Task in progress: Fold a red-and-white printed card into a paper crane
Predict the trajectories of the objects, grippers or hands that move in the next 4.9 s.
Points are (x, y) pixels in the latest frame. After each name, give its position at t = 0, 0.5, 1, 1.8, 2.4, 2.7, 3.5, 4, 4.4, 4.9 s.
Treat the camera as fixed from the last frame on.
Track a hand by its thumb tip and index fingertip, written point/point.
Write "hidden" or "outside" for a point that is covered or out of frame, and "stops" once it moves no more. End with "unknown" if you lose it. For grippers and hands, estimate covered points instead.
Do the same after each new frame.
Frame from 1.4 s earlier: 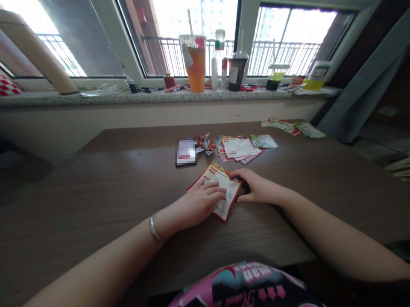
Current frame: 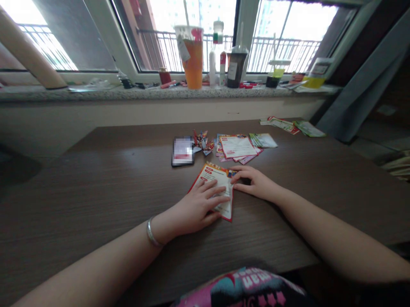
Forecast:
left hand: (220, 216)/(232, 201) (220, 215)/(231, 204) (220, 216)/(231, 203) (217, 220)/(230, 203) (216, 219)/(230, 202) (216, 219)/(231, 201) (216, 220)/(230, 200) (217, 220)/(231, 200) (218, 219)/(231, 199) (219, 215)/(227, 188)
right hand: (233, 187)/(231, 185) (234, 192)/(228, 192) (234, 187)/(232, 183) (236, 178)/(238, 179) (235, 182)/(234, 184) (233, 181)/(232, 175) (232, 179)/(235, 179) stops

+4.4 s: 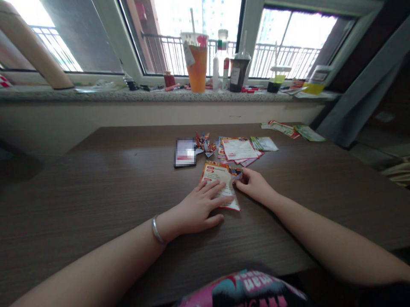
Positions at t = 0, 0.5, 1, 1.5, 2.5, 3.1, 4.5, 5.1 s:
red-and-white printed card: (221, 185) (222, 184) (222, 182) (219, 187) (219, 182) (217, 177) (221, 183) (223, 183)
left hand: (221, 219)/(234, 200) (222, 215)/(230, 189) (220, 202)/(221, 169) (224, 202)/(218, 165) (220, 186)/(224, 184) (221, 190)/(223, 183) (219, 188)/(217, 192) (220, 191)/(220, 193)
right hand: (234, 182)/(236, 181) (233, 183)/(237, 183) (231, 181)/(232, 179) (232, 187)/(231, 188) (229, 187)/(227, 185) (230, 186)/(229, 187) (231, 186)/(228, 185) (230, 188)/(228, 189)

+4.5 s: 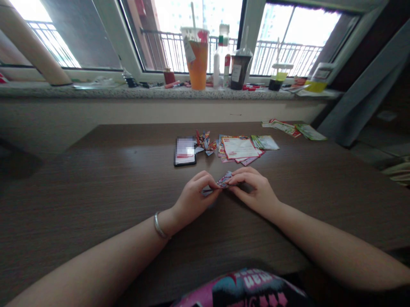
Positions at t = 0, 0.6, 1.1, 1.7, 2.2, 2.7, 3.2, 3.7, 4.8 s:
red-and-white printed card: (222, 182) (223, 183) (223, 183) (222, 182) (223, 182) (225, 179) (223, 176) (218, 175) (219, 177)
left hand: (219, 188)/(217, 192) (220, 191)/(221, 194) (221, 192)/(220, 196) (220, 193)/(220, 195) (219, 191)/(217, 195) (213, 185)/(214, 185) (209, 179)/(211, 178) (202, 178)/(205, 171) (209, 183)/(210, 180)
right hand: (232, 186)/(229, 185) (230, 188)/(229, 189) (228, 192)/(227, 192) (230, 191)/(228, 191) (235, 187)/(232, 188) (240, 183)/(238, 185) (238, 184)/(236, 187) (238, 181)/(233, 174) (233, 197)/(228, 196)

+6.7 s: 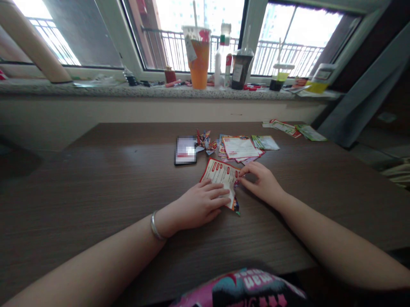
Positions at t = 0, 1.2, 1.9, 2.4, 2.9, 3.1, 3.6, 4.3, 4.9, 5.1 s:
red-and-white printed card: (222, 182) (223, 181) (224, 193) (226, 189) (227, 187) (227, 186) (221, 177) (225, 181) stops
left hand: (221, 210)/(232, 204) (220, 202)/(225, 173) (222, 203)/(227, 176) (220, 196)/(223, 187) (219, 192)/(224, 187) (221, 192)/(225, 187) (227, 197)/(226, 194) (216, 185)/(218, 186) (218, 189)/(221, 187) (218, 189)/(220, 190)
right hand: (240, 178)/(240, 179) (240, 177)/(243, 171) (235, 192)/(234, 187) (239, 190)/(232, 185) (232, 191)/(233, 190) (233, 189)/(235, 192) (232, 190)/(231, 189) (235, 187)/(233, 185) stops

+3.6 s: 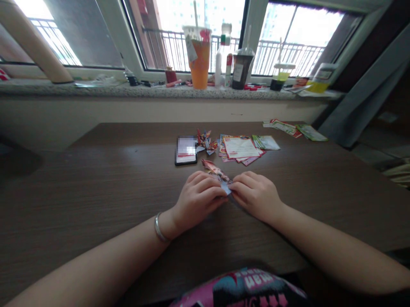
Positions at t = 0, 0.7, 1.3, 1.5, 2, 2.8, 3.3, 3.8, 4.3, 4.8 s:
red-and-white printed card: (221, 178) (225, 182) (226, 184) (226, 184) (225, 189) (224, 188) (223, 187) (223, 182) (223, 180) (223, 178)
left hand: (226, 199)/(225, 195) (216, 187)/(217, 188) (218, 190)/(221, 189) (218, 191)/(220, 191) (215, 192)/(217, 194) (221, 195)/(221, 197) (220, 197)/(220, 200) (217, 194)/(215, 200) stops

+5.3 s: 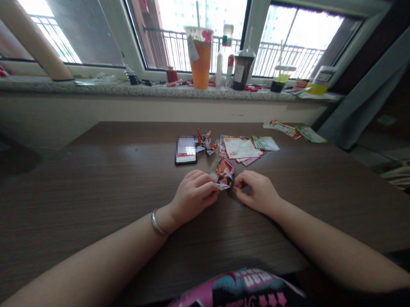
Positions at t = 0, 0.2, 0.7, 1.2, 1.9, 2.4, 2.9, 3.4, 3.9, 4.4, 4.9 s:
red-and-white printed card: (224, 176) (226, 175) (229, 173) (226, 178) (228, 174) (228, 178) (224, 177) (225, 179) (222, 182) stops
left hand: (217, 189)/(217, 192) (219, 192)/(219, 193) (211, 181)/(214, 179) (210, 179)/(210, 180) (211, 184)/(216, 173) (216, 193)/(223, 183) (215, 188)/(217, 183) (214, 188)/(217, 182) (217, 191)/(214, 193) (220, 204)/(223, 200) (221, 208)/(226, 206)
right hand: (237, 188)/(237, 188) (233, 190)/(234, 191) (237, 186)/(238, 189) (233, 190)/(231, 190) (236, 185)/(232, 186) (233, 196)/(231, 193) (235, 197)/(228, 189) (234, 196)/(229, 195) (235, 195)/(232, 197) stops

